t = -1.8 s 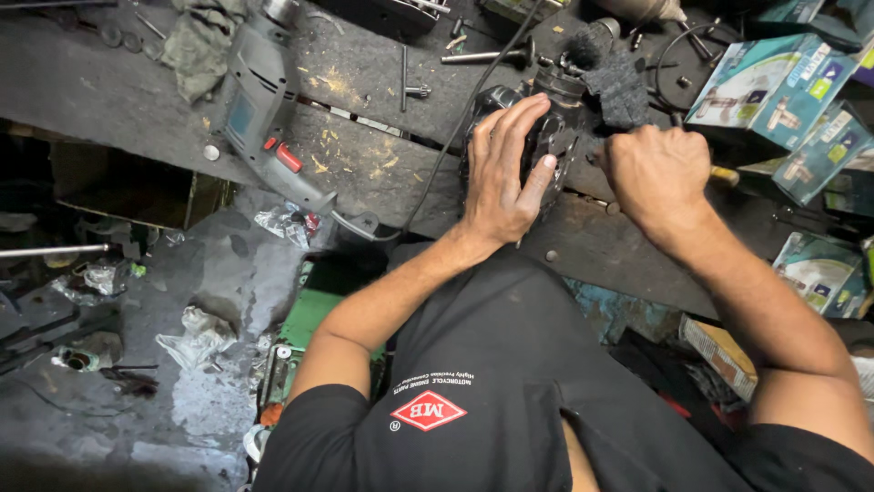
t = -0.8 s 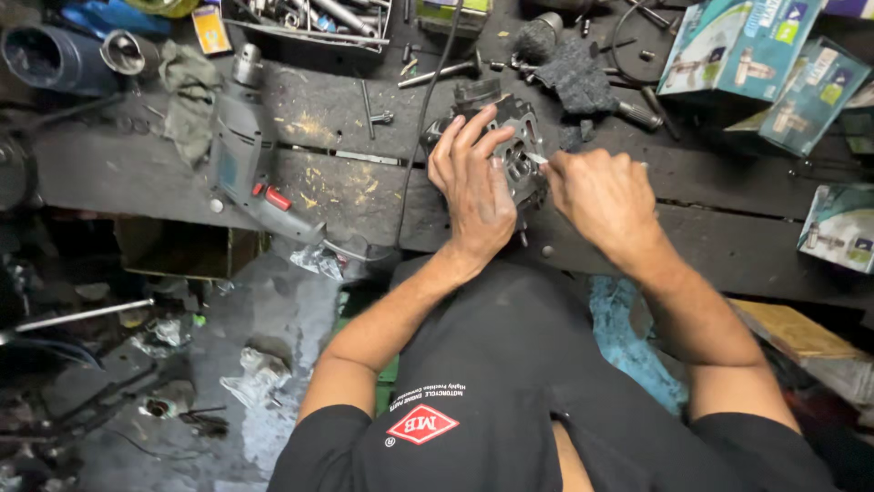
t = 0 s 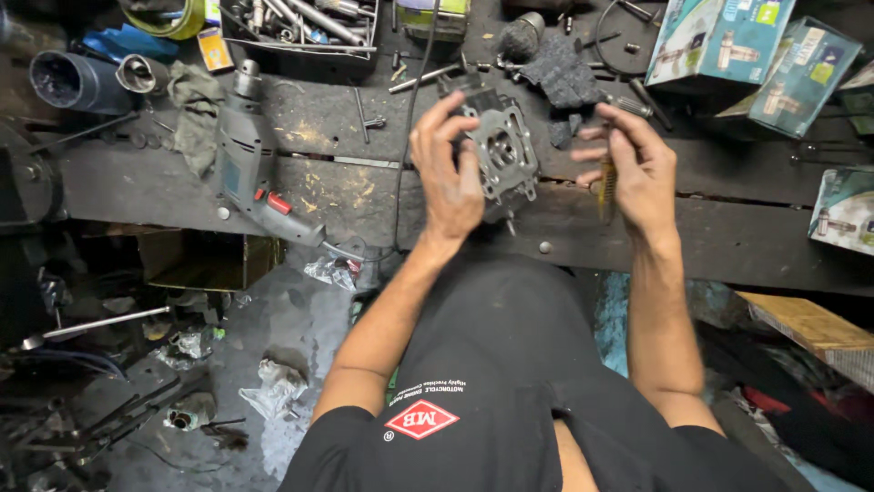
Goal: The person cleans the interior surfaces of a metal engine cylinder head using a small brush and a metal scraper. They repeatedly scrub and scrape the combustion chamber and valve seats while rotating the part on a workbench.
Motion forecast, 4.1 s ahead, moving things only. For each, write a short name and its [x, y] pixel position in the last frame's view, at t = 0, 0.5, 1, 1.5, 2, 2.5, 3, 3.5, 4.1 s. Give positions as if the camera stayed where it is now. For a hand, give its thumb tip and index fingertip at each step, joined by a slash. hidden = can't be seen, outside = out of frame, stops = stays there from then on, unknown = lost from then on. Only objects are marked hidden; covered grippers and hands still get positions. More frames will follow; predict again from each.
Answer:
metal engine cylinder head: [486, 154] [445, 187] [430, 197] [457, 194] stops
yellow-handled metal scraper: [606, 171] [623, 192] [517, 201] [519, 190] [512, 203] [521, 195] stops
left hand: [466, 145]/[467, 120] [404, 198]/[399, 174] [429, 272]/[391, 181] [445, 220]/[423, 197] [434, 156]/[446, 134] [433, 163]/[444, 129] [433, 161]/[441, 132] stops
right hand: [612, 128]/[601, 102] [639, 166]/[588, 188] [473, 194]/[484, 192] [476, 200]/[487, 190] [472, 206]/[483, 198] [481, 200]/[490, 192] stops

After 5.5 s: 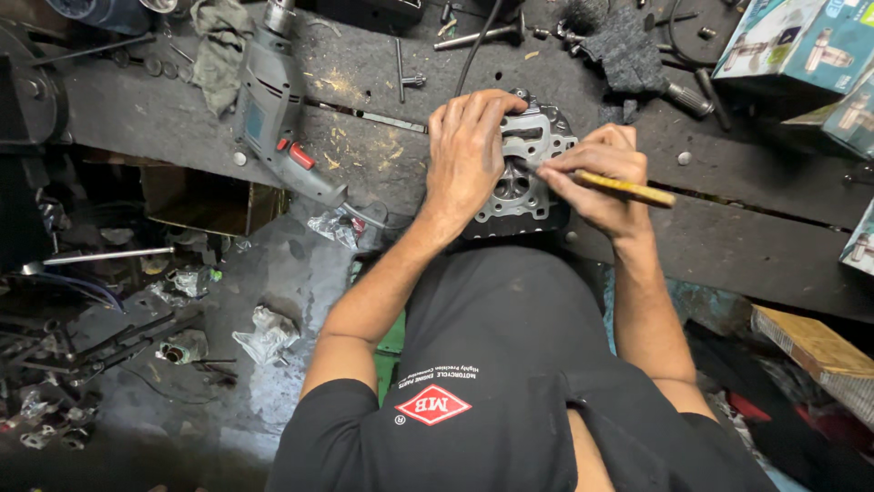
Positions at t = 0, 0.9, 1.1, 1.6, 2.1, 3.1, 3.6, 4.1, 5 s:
right hand: [546, 171]/[554, 162] [547, 202]/[547, 184] [555, 205]/[542, 188] [549, 186]/[544, 173] [555, 171]/[550, 156] [545, 190]/[539, 176] [549, 168]/[552, 151] [544, 196]/[537, 180] [538, 195]/[533, 178]

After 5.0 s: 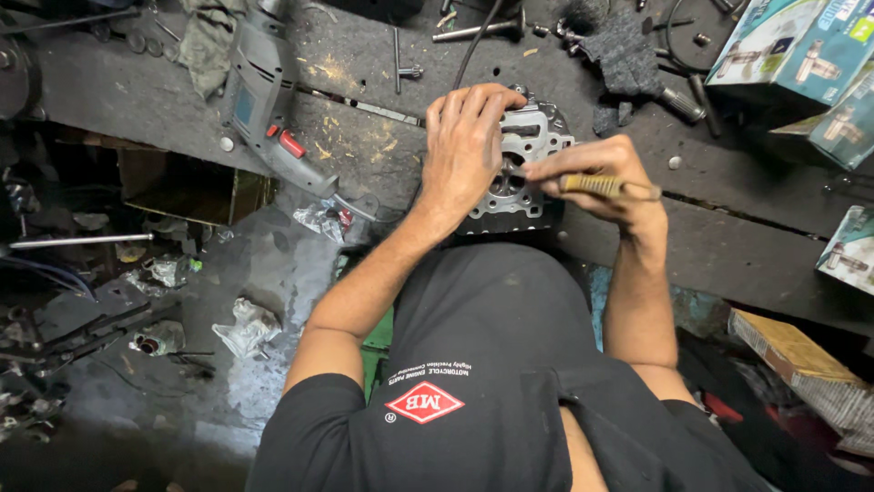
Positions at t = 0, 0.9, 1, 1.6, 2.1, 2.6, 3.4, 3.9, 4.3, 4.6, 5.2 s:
yellow-handled metal scraper: [578, 183] [587, 181] [585, 168] [585, 169] [580, 180] [581, 175] [582, 179] [586, 164] [585, 165] [583, 182] [601, 163]
right hand: [535, 193]/[531, 175] [547, 192]/[541, 178] [549, 179]/[550, 165] [551, 177]/[548, 165] [546, 196]/[537, 185] [546, 184]/[544, 172] [555, 195]/[542, 182] [556, 174]/[554, 160] [550, 168]/[550, 157] [548, 195]/[537, 186] [558, 170]/[562, 157]

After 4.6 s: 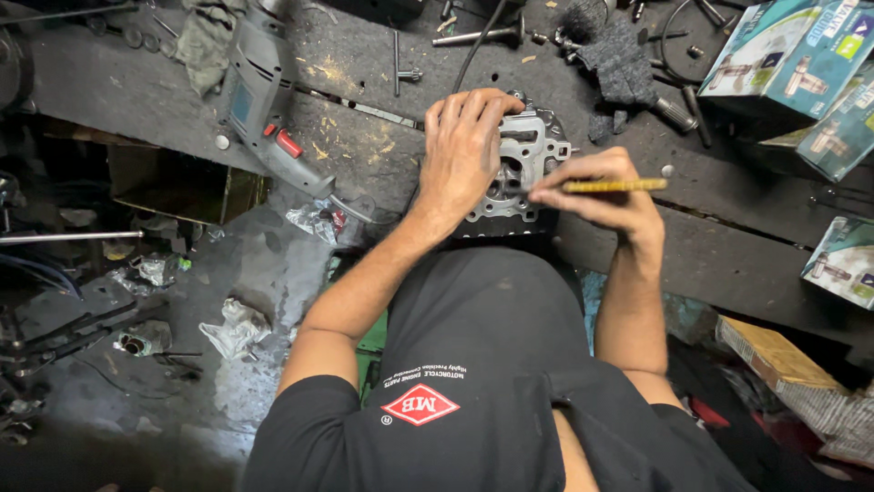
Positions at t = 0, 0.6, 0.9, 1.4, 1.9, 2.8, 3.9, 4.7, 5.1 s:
metal engine cylinder head: [508, 171] [507, 171] [508, 171] [507, 169] [505, 170] [532, 143] [575, 136] [572, 141] [564, 147]
yellow-handled metal scraper: [578, 187] [595, 169] [589, 185] [589, 168] [594, 163] [670, 160] [650, 158] [636, 183] [636, 181]
left hand: [492, 129]/[512, 104] [493, 131]/[513, 105] [492, 132]/[512, 106] [491, 131]/[511, 106] [491, 128]/[511, 106] [486, 152]/[479, 143] [557, 101]/[558, 93] [563, 104]/[573, 71] [569, 108]/[580, 83]
right hand: [543, 200]/[532, 190] [553, 175]/[556, 162] [548, 189]/[554, 181] [553, 188]/[557, 175] [559, 169]/[556, 160] [661, 161]/[664, 143] [617, 146]/[618, 130] [604, 168]/[603, 157] [598, 173]/[603, 162]

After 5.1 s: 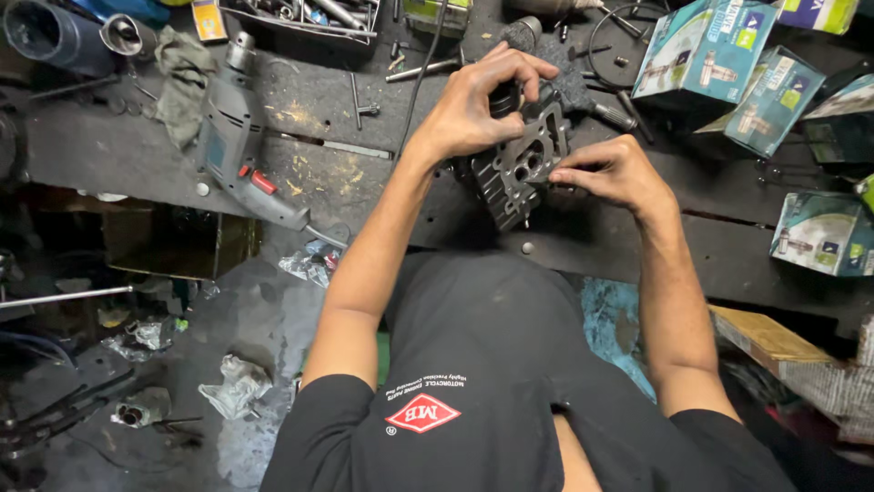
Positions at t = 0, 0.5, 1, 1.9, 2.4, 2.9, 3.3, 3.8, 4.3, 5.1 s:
metal engine cylinder head: [516, 154] [517, 154] [522, 153] [523, 143] [529, 141] [529, 146] [532, 140] [529, 142] [529, 135] [527, 130]
yellow-handled metal scraper: [594, 178] [585, 191] [580, 207] [589, 191] [587, 190] [591, 190] [594, 205] [754, 192] [628, 141] [608, 163]
left hand: [515, 119]/[519, 97] [521, 117]/[519, 81] [522, 118]/[523, 93] [506, 124]/[526, 108] [504, 128]/[523, 112] [501, 130]/[520, 114] [501, 130]/[520, 114] [500, 130]/[517, 117] [502, 120]/[514, 106] [504, 114]/[502, 85]
right hand: [558, 176]/[561, 165] [559, 171]/[562, 166] [545, 185]/[549, 174] [554, 169]/[561, 163] [557, 160]/[565, 156] [554, 161]/[562, 157] [552, 190]/[552, 183] [759, 178]/[806, 138] [595, 152]/[579, 153] [575, 152]/[574, 157]

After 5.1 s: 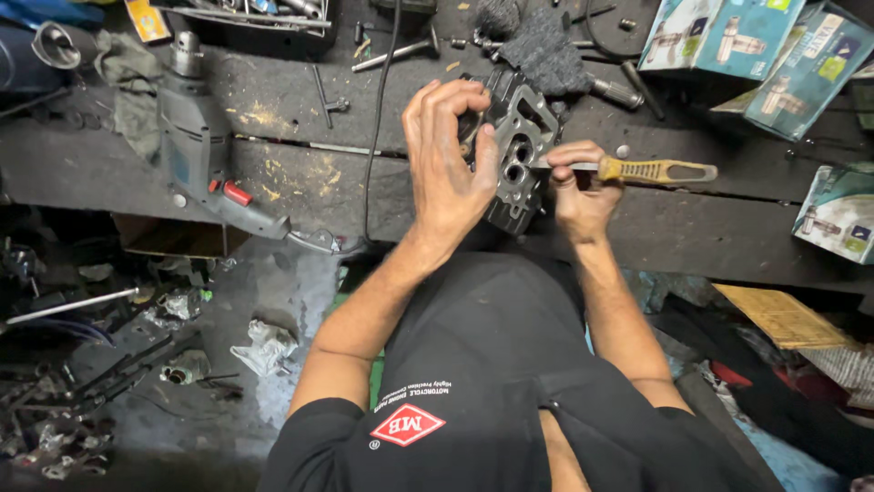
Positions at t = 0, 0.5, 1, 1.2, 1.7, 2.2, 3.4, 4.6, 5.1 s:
yellow-handled metal scraper: [612, 168] [623, 169] [637, 173] [625, 168] [628, 160] [620, 164] [631, 167] [611, 163] [604, 170]
left hand: [484, 130]/[478, 101] [482, 130]/[475, 102] [480, 130]/[478, 102] [482, 130]/[480, 103] [486, 135]/[488, 111] [481, 140]/[493, 121] stops

